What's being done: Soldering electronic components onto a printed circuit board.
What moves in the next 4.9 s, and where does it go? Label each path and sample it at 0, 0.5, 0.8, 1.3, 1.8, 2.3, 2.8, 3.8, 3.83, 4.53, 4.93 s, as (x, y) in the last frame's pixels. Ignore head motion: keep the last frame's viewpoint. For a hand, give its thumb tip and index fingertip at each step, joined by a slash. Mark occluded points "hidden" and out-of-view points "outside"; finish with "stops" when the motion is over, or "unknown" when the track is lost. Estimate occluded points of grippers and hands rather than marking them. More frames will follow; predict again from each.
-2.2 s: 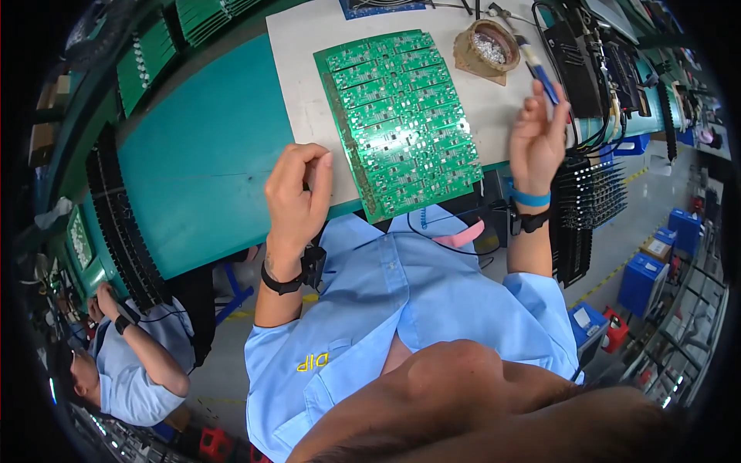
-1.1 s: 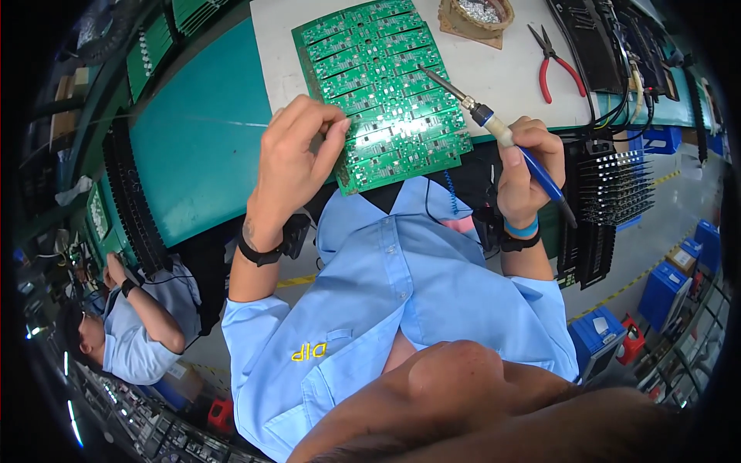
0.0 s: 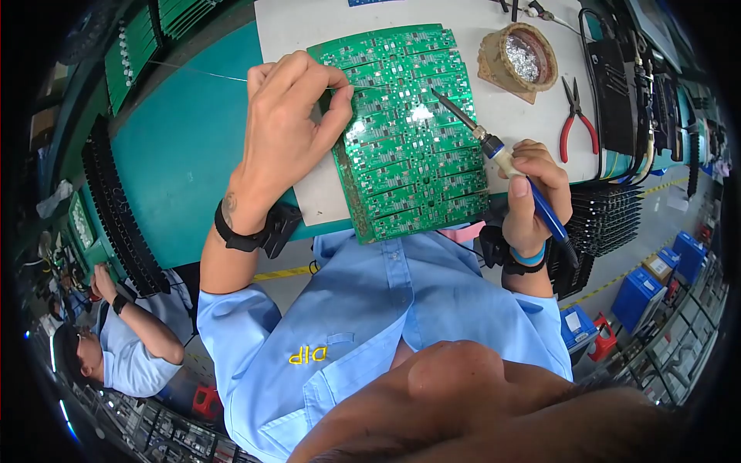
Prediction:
blue-handled soldering iron: (511, 169) (501, 149) (483, 137) (476, 127) (497, 125) (485, 126) (472, 125) (470, 126) (470, 126) (560, 146) (497, 121)
thin solder wire: (226, 78) (220, 82) (219, 93) (222, 93) (225, 93) (223, 80) (226, 85) (234, 80) stops
left hand: (343, 93)/(339, 91) (342, 84)/(338, 81) (341, 82)/(339, 80) (341, 84)/(338, 78) (342, 80)/(337, 75) (347, 77)/(344, 67) (345, 85)/(345, 76) (360, 82)/(357, 79) (360, 82)/(357, 79) (358, 75)/(352, 70) (355, 71)/(351, 65)
right hand: (515, 174)/(520, 159) (496, 158)/(499, 137) (482, 148)/(482, 124) (473, 141)/(473, 113) (496, 150)/(497, 121) (493, 148)/(488, 114) (483, 146)/(475, 115) (479, 147)/(470, 116) (480, 147)/(471, 116) (548, 174)/(554, 137) (505, 145)/(503, 110)

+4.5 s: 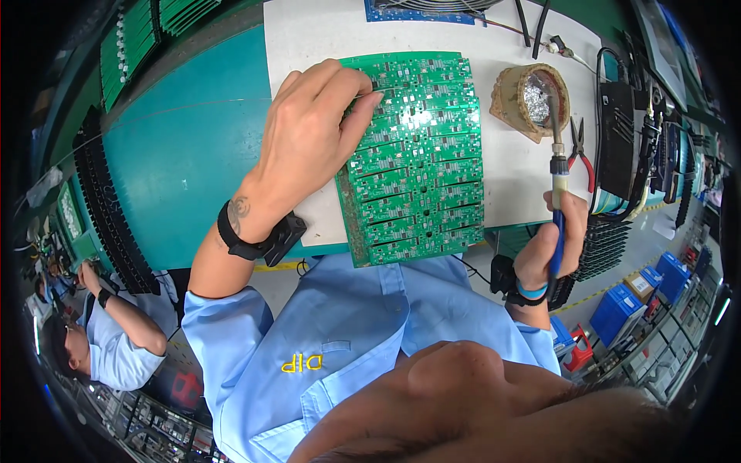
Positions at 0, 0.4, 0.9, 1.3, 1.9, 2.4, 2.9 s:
blue-handled soldering iron: (559, 194) (503, 167) (482, 154) (480, 154) (481, 159) (539, 196) (494, 169)
right hand: (544, 221)/(555, 185) (508, 191)/(511, 157) (490, 175)/(485, 142) (484, 178)/(483, 145) (488, 182)/(485, 146) (531, 211)/(534, 181) (504, 190)/(504, 158)

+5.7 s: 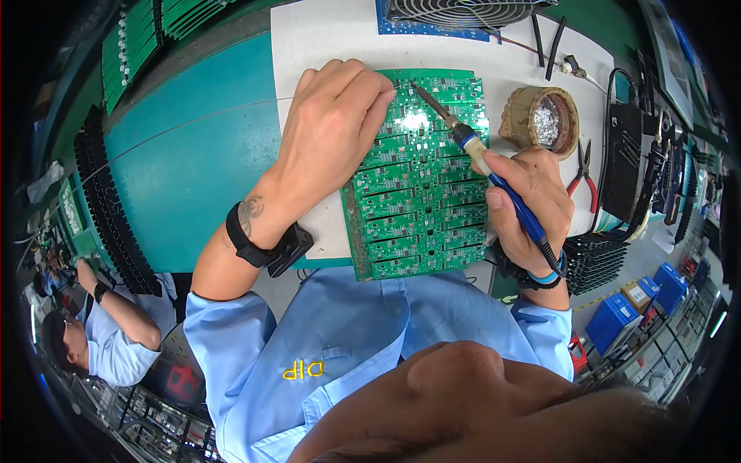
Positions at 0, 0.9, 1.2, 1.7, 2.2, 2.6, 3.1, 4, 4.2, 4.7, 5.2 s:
blue-handled soldering iron: (484, 163) (484, 164) (498, 170) (554, 214) (496, 176) (491, 166) (483, 170) (557, 216) (581, 195) (565, 148) (565, 150)
thin solder wire: (255, 102) (260, 99) (260, 99) (249, 100) (246, 104) (248, 105) (249, 106) (181, 153) (169, 164) (172, 197) (184, 184)
left hand: (385, 99)/(383, 94) (390, 101)/(387, 98) (390, 101)/(387, 99) (383, 96)/(382, 94) (378, 96)/(383, 88) (379, 98)/(384, 90) (380, 100)/(383, 90) (353, 83)/(352, 64) (371, 95)/(369, 70) (379, 90)/(369, 64) (356, 72)/(359, 53)
right hand: (484, 191)/(487, 156) (494, 189)/(496, 155) (503, 193)/(508, 160) (562, 236)/(569, 207) (508, 192)/(505, 156) (501, 184)/(499, 150) (496, 190)/(495, 156) (559, 233)/(570, 204) (579, 215)/(593, 189) (574, 193)/(548, 153) (475, 253)/(491, 220)

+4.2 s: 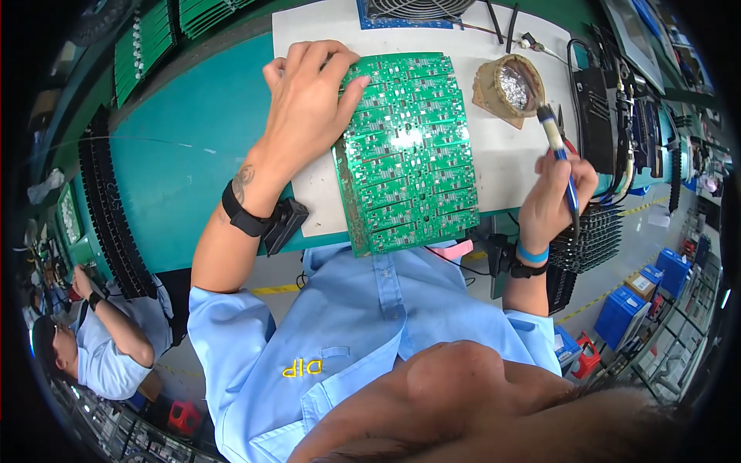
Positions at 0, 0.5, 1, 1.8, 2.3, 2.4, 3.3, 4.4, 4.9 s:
blue-handled soldering iron: (557, 141) (530, 99) stops
thin solder wire: (176, 142) (175, 176) (189, 157) (169, 157) (148, 169) (149, 170) (138, 169) (125, 157) (81, 153)
left hand: (356, 82)/(354, 60) (363, 76)/(353, 57) (344, 55)/(345, 43) (251, 39)/(331, 13) (251, 41)/(328, 14) (248, 41)/(325, 14) (218, 47)/(293, 18) (226, 36)/(244, 14) (228, 76)/(188, 68)
right hand: (561, 168)/(569, 143) (552, 148)/(521, 117) (469, 224)/(480, 189) (485, 244)/(495, 245) (481, 248)/(492, 249) (479, 248)/(489, 249) (471, 231)/(478, 224) (452, 248)/(457, 249) (464, 213)/(467, 217)

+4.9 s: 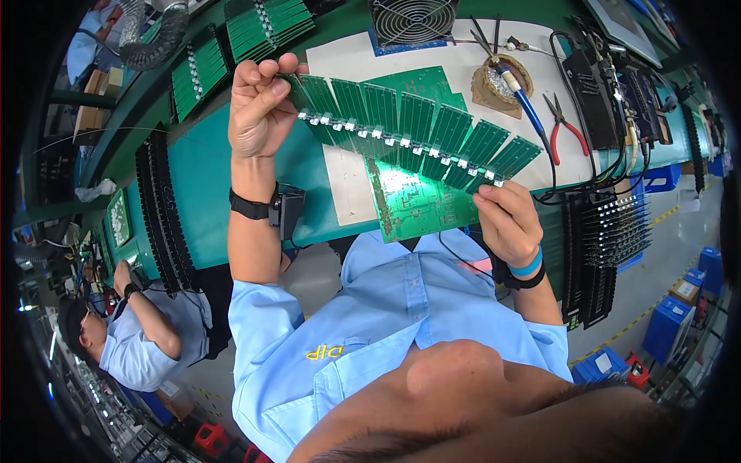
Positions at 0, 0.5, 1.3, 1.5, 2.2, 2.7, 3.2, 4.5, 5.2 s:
thin solder wire: (162, 126) (156, 134) (147, 134) (153, 134) (201, 142) (197, 144) hidden (223, 154) (224, 154)
green circuit board panel: (405, 138) (402, 138) (405, 143) (402, 141) (413, 144) (414, 146) (462, 160) (619, 269) (623, 256)
left hand: (277, 89)/(249, 79) (278, 93)/(245, 86) (280, 96)/(247, 89) (289, 85)/(270, 69) (345, 82)/(356, 70) (347, 84)/(361, 76) (337, 77)/(366, 76) (334, 75)/(350, 71) (336, 78)/(352, 71)
right hand: (479, 199)/(478, 196) (479, 198)/(477, 196) (481, 203)/(481, 203) (487, 209)/(487, 209) (506, 192)/(522, 183) (507, 195)/(518, 180) (543, 235)/(554, 227) (611, 274)/(609, 273) (603, 262)/(611, 265)

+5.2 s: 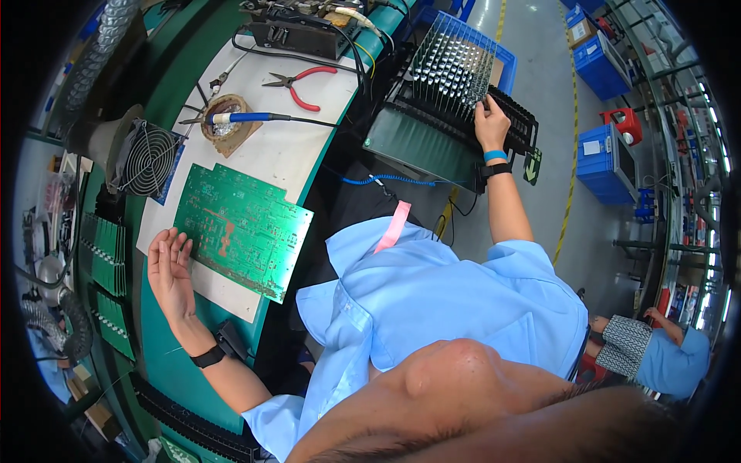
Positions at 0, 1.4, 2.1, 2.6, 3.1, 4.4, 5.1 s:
thin solder wire: (162, 355) (144, 393) (157, 403) (149, 402) (146, 401) (145, 398) hidden
green circuit board panel: (113, 325) (113, 325) (113, 325) (112, 326) (111, 324) (102, 329) (146, 328)
left hand: (161, 246)/(165, 229) (134, 357)/(138, 361) (133, 353)/(136, 351) (132, 352)/(134, 351) (133, 350)/(134, 351) (126, 357)/(126, 355) (191, 377)/(186, 369)
right hand: (478, 100)/(487, 93) (282, 166)/(268, 158) (281, 163)/(271, 154) (280, 165)/(270, 157) (279, 165)/(270, 158) (277, 167)/(269, 160) (272, 219)/(257, 219)

